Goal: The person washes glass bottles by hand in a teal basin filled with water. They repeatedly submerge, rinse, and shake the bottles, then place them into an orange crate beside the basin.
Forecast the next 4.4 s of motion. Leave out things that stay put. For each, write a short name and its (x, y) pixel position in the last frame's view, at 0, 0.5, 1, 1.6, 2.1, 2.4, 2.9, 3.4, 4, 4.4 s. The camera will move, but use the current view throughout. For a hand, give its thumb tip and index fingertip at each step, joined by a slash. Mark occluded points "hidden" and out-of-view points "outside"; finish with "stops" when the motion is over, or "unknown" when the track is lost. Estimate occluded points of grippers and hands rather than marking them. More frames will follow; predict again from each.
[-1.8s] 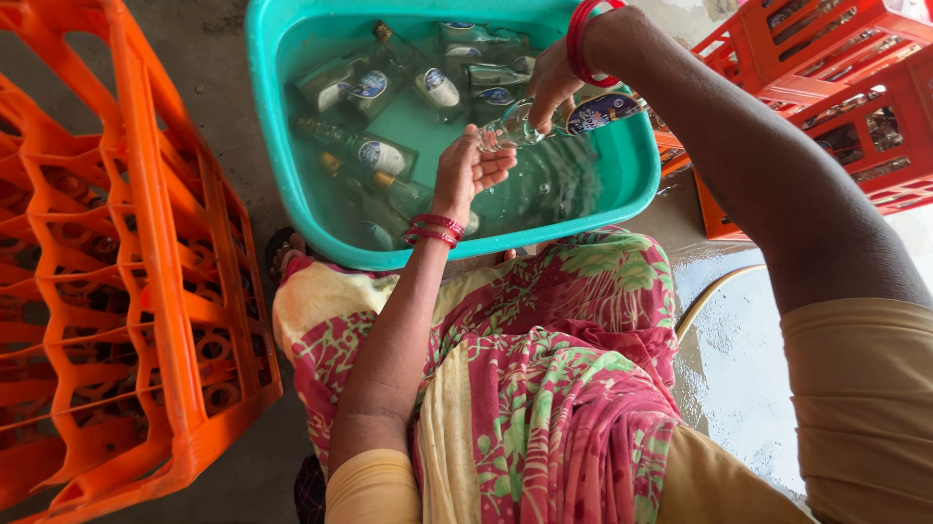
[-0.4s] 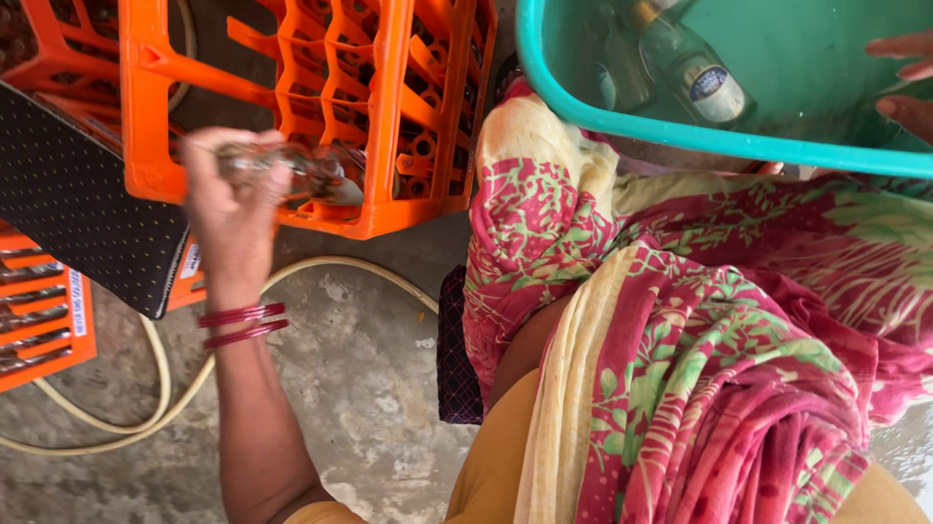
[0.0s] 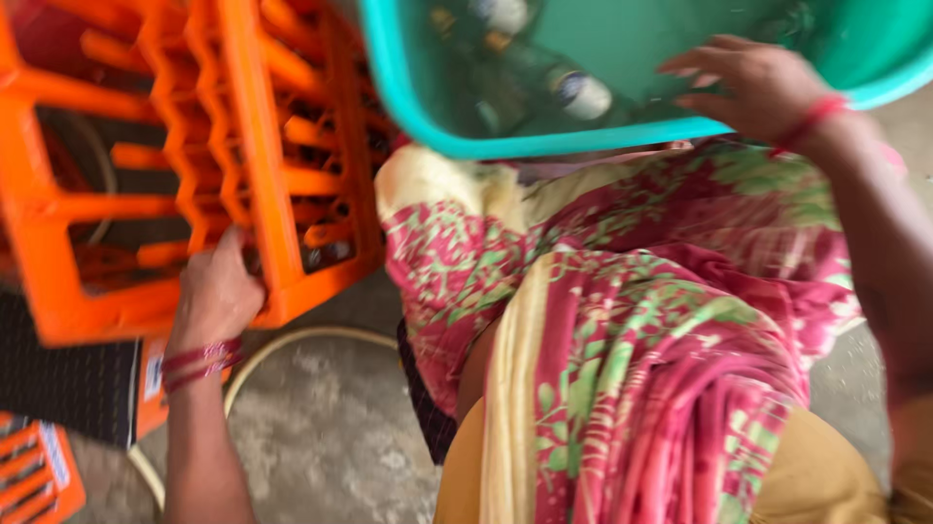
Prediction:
glass bottle with blue and white label: outside outside outside outside (546, 16) (553, 26) outside outside (592, 7) outside
left hand: (255, 266)/(251, 240) (454, 147)/(467, 137) (602, 58)/(597, 24) (557, 12)/outside outside outside outside outside outside outside
right hand: (686, 107)/(671, 72) (579, 109)/(600, 57) outside outside (634, 14)/outside outside (575, 16)/outside (548, 60)/outside (595, 43)/outside (568, 44)/outside

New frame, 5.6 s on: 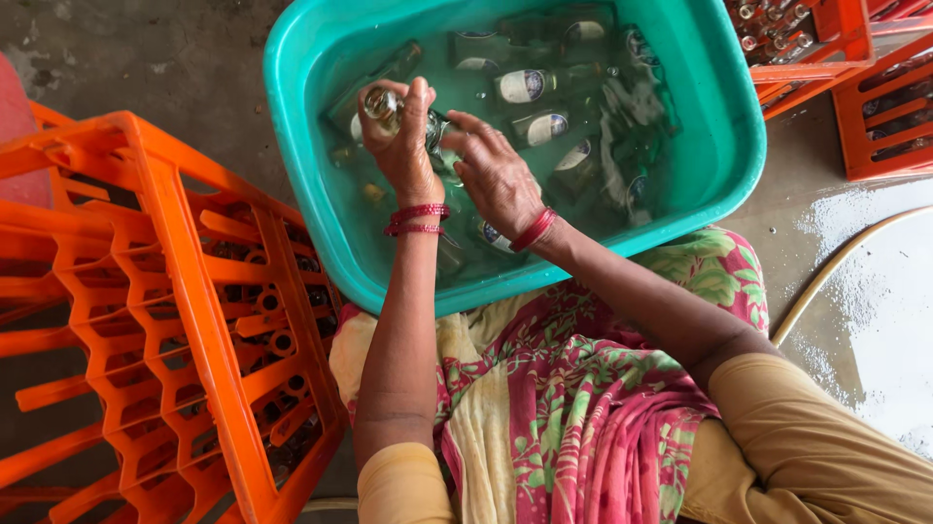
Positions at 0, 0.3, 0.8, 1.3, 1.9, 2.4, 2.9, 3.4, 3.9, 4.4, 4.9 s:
glass bottle with blue and white label: (432, 134) (441, 143) (441, 139) (409, 145) (434, 133) (423, 122) (424, 138) (414, 156) (418, 162) (427, 176) (427, 157)
left hand: (417, 84)/(403, 93) (428, 87)/(411, 99) (413, 88)/(402, 98) (382, 98)/(375, 110) (381, 71)/(388, 88) (388, 97)/(367, 88) (391, 103)/(372, 95) (384, 137)/(353, 126) (394, 139)/(360, 130) (393, 135)/(363, 128) (392, 135)/(375, 143)
right hand: (463, 171)/(449, 142) (465, 169)/(457, 136) (474, 170)/(472, 124) (416, 177)/(410, 124) (465, 189)/(456, 120) (448, 163)/(451, 105) (452, 133)/(430, 116) (424, 184)/(426, 134) (425, 186)/(425, 135) (376, 94)/(364, 101) (337, 34)/(331, 44)

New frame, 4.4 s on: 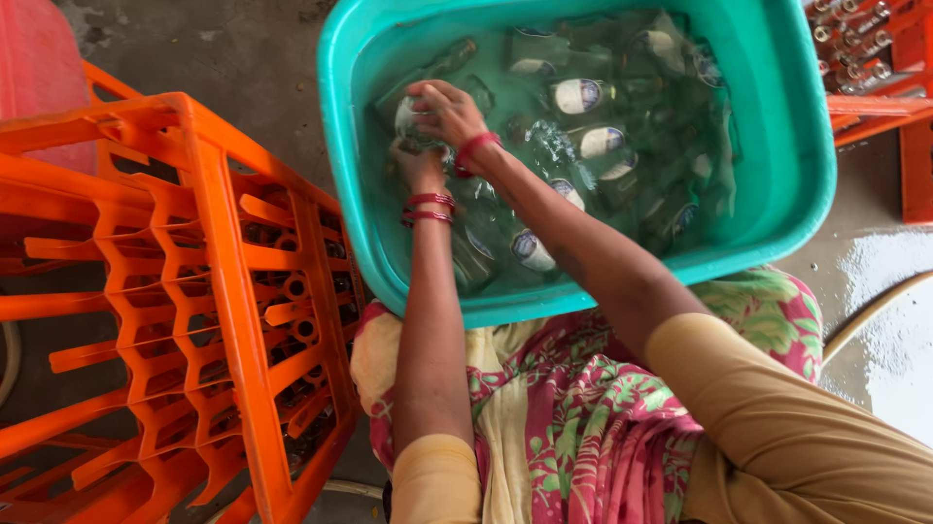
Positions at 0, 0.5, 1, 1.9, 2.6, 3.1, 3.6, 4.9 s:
glass bottle with blue and white label: (464, 178) (466, 158) (458, 164) (543, 64) (594, 106) hidden hidden hidden
left hand: (436, 132)/(405, 121) (435, 132)/(415, 138) (413, 134)/(415, 135) (366, 97)/(335, 69) (392, 117)/(390, 107) (423, 220)/(421, 213) (850, 194)/(863, 164) (595, 178)/(611, 153)
right hand: (425, 90)/(412, 95) (394, 24)/(386, 33) (450, 196)/(439, 144) (573, 2)/outside (597, 79)/(609, 54) unknown

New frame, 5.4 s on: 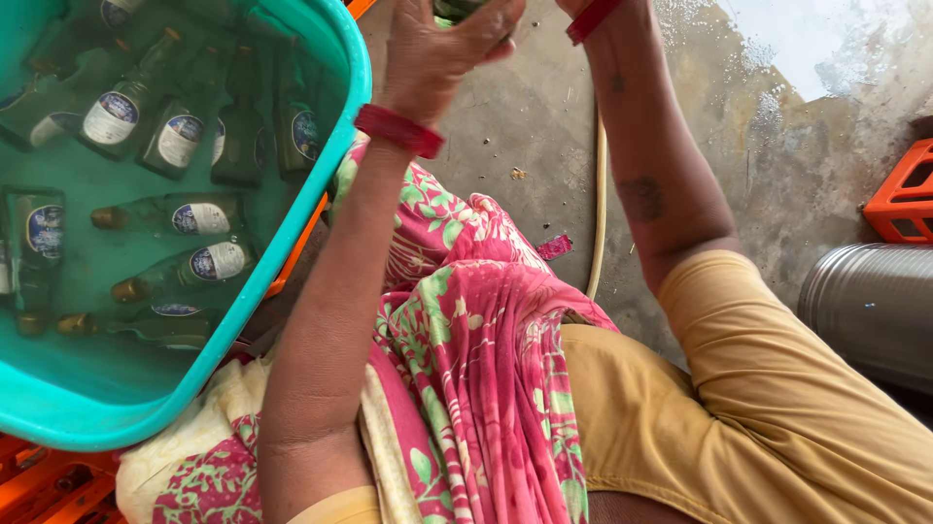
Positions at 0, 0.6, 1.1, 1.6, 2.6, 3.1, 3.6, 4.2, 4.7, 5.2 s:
glass bottle with blue and white label: (459, 9) (546, 53) (547, 94) (550, 89) (555, 85) (555, 87) (558, 90) (565, 90) (576, 83) (345, 24)
left hand: (515, 7)/outside (223, 233)/(190, 205) (189, 296)/(191, 283) (187, 293)/(194, 282) (188, 296)/(197, 284) (189, 295)/(198, 282) (188, 293)/(198, 283) (188, 291)/(198, 279) (186, 289)/(198, 273) (177, 279)/(147, 267)

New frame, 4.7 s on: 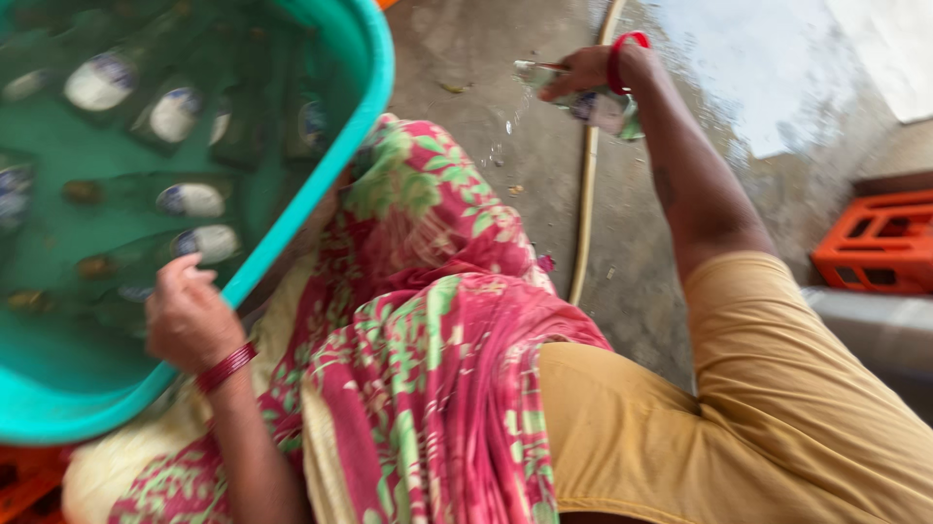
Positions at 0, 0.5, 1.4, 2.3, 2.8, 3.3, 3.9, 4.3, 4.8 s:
glass bottle with blue and white label: (583, 99) (373, 19) (151, 179) (192, 182) (181, 171) (101, 181) (87, 170) (115, 158) (117, 165)
left hand: (183, 274)/(197, 258) (171, 265)/(141, 251) (223, 246)/(195, 217) (221, 235)/(215, 213) (246, 244)/(212, 213) (217, 241)/(183, 212) (195, 238)/(191, 219) (178, 233)/(173, 217) (131, 206)/(96, 195)
right hand: (545, 104)/(559, 79) (336, 49)/outside (135, 199)/(105, 145) (161, 208)/(137, 154) (146, 191)/(122, 137) (83, 202)/(34, 149) (57, 193)/(28, 141) (85, 168)/(65, 110) (74, 172)/(57, 120)

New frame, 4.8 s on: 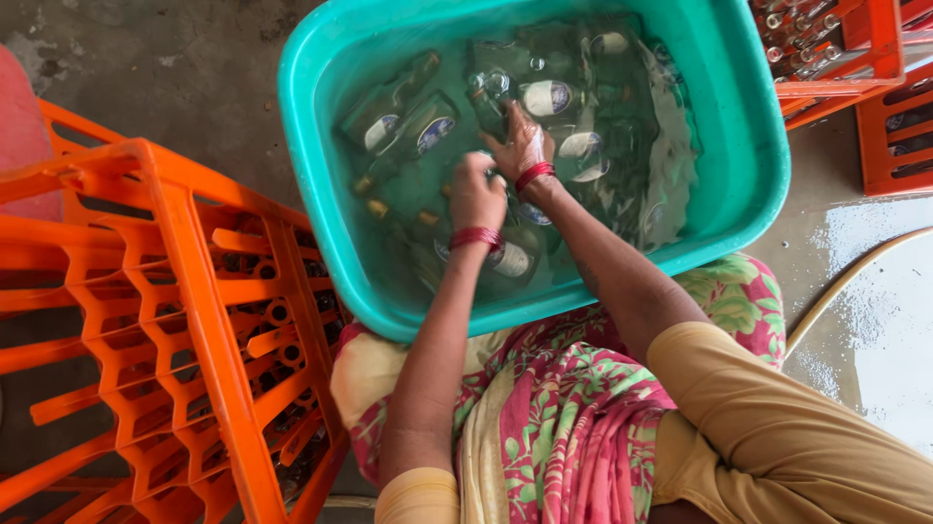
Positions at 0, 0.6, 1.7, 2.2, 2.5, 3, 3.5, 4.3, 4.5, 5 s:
glass bottle with blue and white label: (507, 146) (513, 137) (515, 140) (521, 143) (518, 146) (512, 147) (575, 71) (563, 162) (592, 165) (638, 171)
left hand: (497, 174)/(486, 155) outside (480, 29)/(476, 27) outside (269, 7)/outside (416, 116)/(406, 74) (437, 213)/(427, 180) (426, 206)/(419, 183) (438, 210)/(428, 187) (439, 208)/(429, 182)
right hand: (482, 134)/(504, 103) (485, 132)/(510, 97) (492, 136)/(514, 102) (495, 141)/(518, 106) (493, 138)/(515, 105) (489, 140)/(510, 106) (570, 66)/(577, 19) (563, 136)/(558, 88) (560, 170)/(545, 107) (598, 192)/(570, 126)

